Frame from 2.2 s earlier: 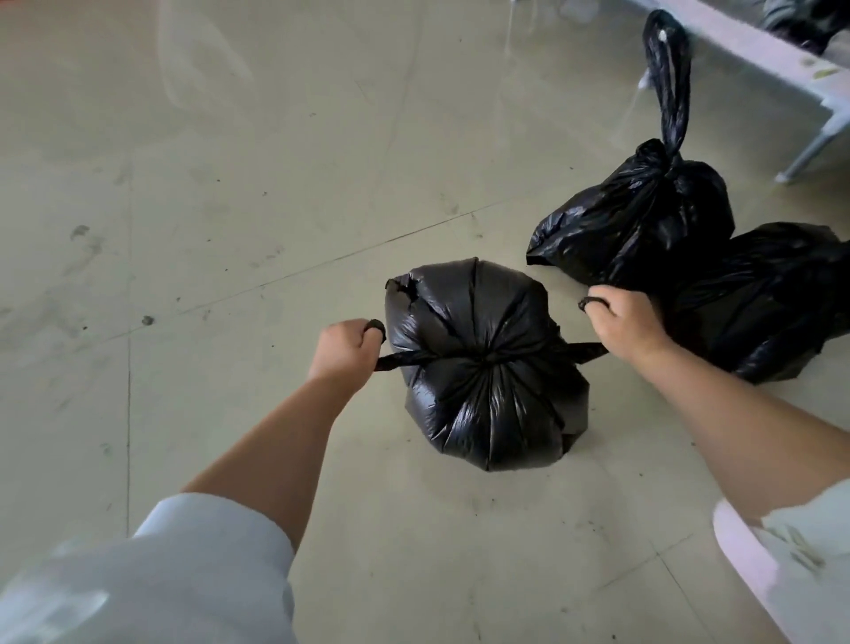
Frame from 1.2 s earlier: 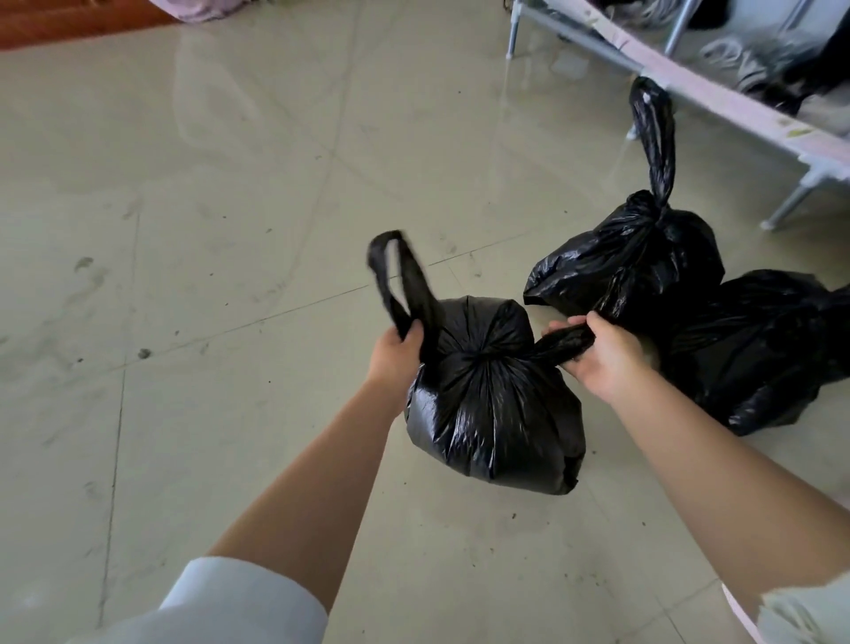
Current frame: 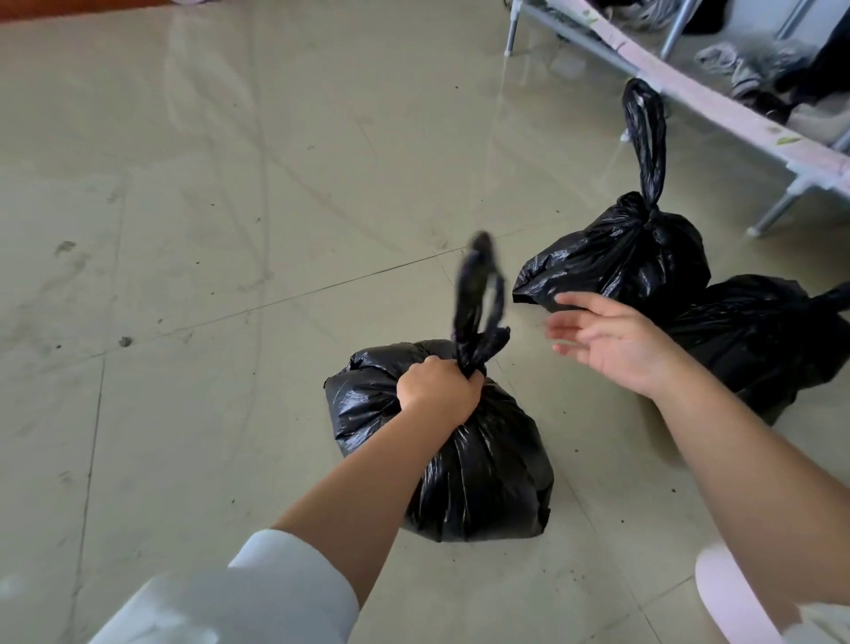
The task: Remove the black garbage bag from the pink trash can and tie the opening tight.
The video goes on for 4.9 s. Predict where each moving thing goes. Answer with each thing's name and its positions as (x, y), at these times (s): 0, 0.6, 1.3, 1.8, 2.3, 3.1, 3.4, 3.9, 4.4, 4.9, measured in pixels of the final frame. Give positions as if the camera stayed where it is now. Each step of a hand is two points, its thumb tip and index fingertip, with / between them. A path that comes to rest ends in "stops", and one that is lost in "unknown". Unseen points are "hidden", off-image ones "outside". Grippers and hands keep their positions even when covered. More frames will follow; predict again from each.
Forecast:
black garbage bag: (454, 445) (452, 456) (460, 421) (461, 414) (498, 459) (485, 468) (485, 474) (490, 479) (481, 474) (484, 475)
left hand: (480, 361)/(450, 378) (458, 332)/(447, 367) (423, 343)/(433, 347) (445, 381)/(429, 376) (464, 425)/(448, 397) (449, 379)/(469, 359) (463, 390)/(468, 374) (482, 405)/(485, 392) (385, 367)/(383, 381) (416, 333)/(399, 330)
right hand: (553, 331)/(547, 306) (558, 320)/(535, 332) (522, 380)/(500, 386) (533, 405)/(507, 403) (495, 412)/(465, 396) (496, 405)/(488, 411) (494, 396)/(485, 400) (498, 396)/(471, 386) (507, 416)/(498, 414) (534, 397)/(518, 387)

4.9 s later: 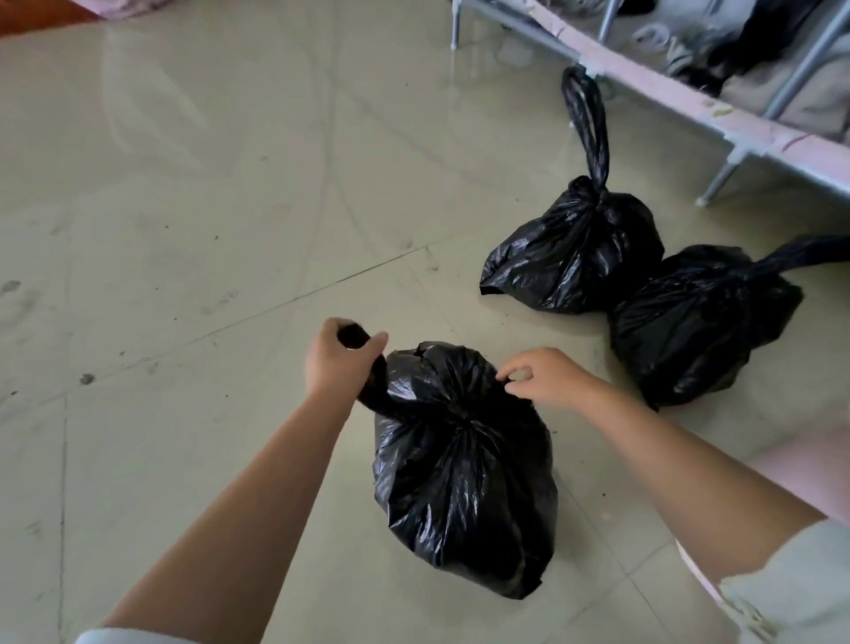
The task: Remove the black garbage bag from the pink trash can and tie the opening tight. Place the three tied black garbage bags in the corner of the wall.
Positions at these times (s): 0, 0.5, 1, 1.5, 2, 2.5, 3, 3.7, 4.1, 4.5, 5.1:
black garbage bag: (465, 467) (534, 425) (564, 361) (521, 361) (523, 302) hidden outside outside outside outside outside
black garbage bag: (576, 252) (576, 252) (576, 252) (576, 252) (582, 219) outside outside outside outside outside outside
black garbage bag: (699, 321) (699, 321) (713, 312) (631, 337) (669, 270) outside outside outside outside outside outside
left hand: (383, 336)/(367, 334) (598, 211)/(607, 213) (572, 197)/(571, 203) (473, 222)/(480, 224) (522, 166)/(527, 183) unknown
right hand: (507, 385)/(492, 376) (835, 257)/(809, 225) (844, 125)/(806, 128) (582, 151)/(603, 136) (681, 73)/(688, 81) unknown

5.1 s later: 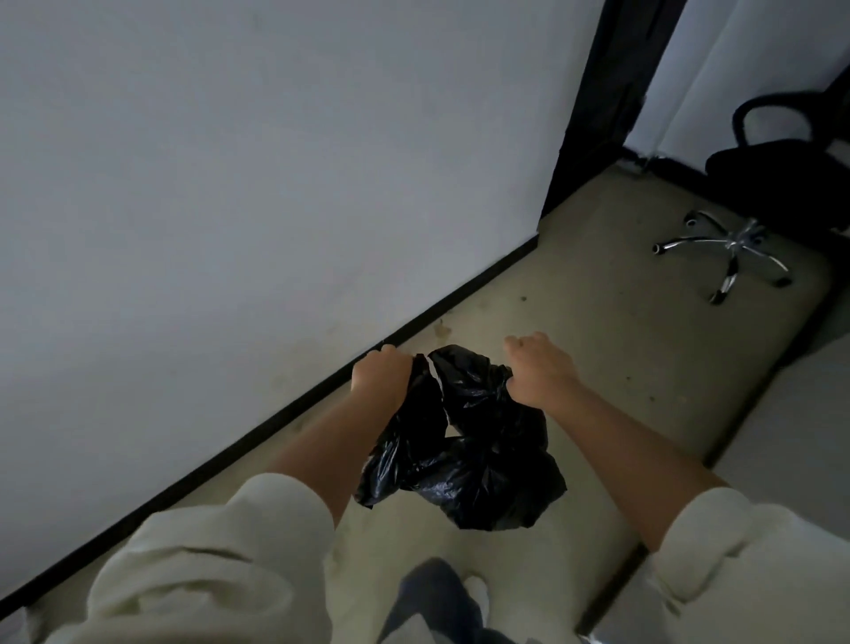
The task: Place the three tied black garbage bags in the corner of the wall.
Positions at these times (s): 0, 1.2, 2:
black garbage bag: (404, 432) (510, 231) (517, 236)
black garbage bag: (483, 396) (536, 219) (535, 228)
black garbage bag: (489, 483) (557, 233) (555, 240)
left hand: (394, 378)/(401, 362) (520, 229)/(516, 228) (531, 242)/(526, 243)
right hand: (512, 372)/(510, 351) (561, 211)/(556, 211) (574, 232)/(568, 227)

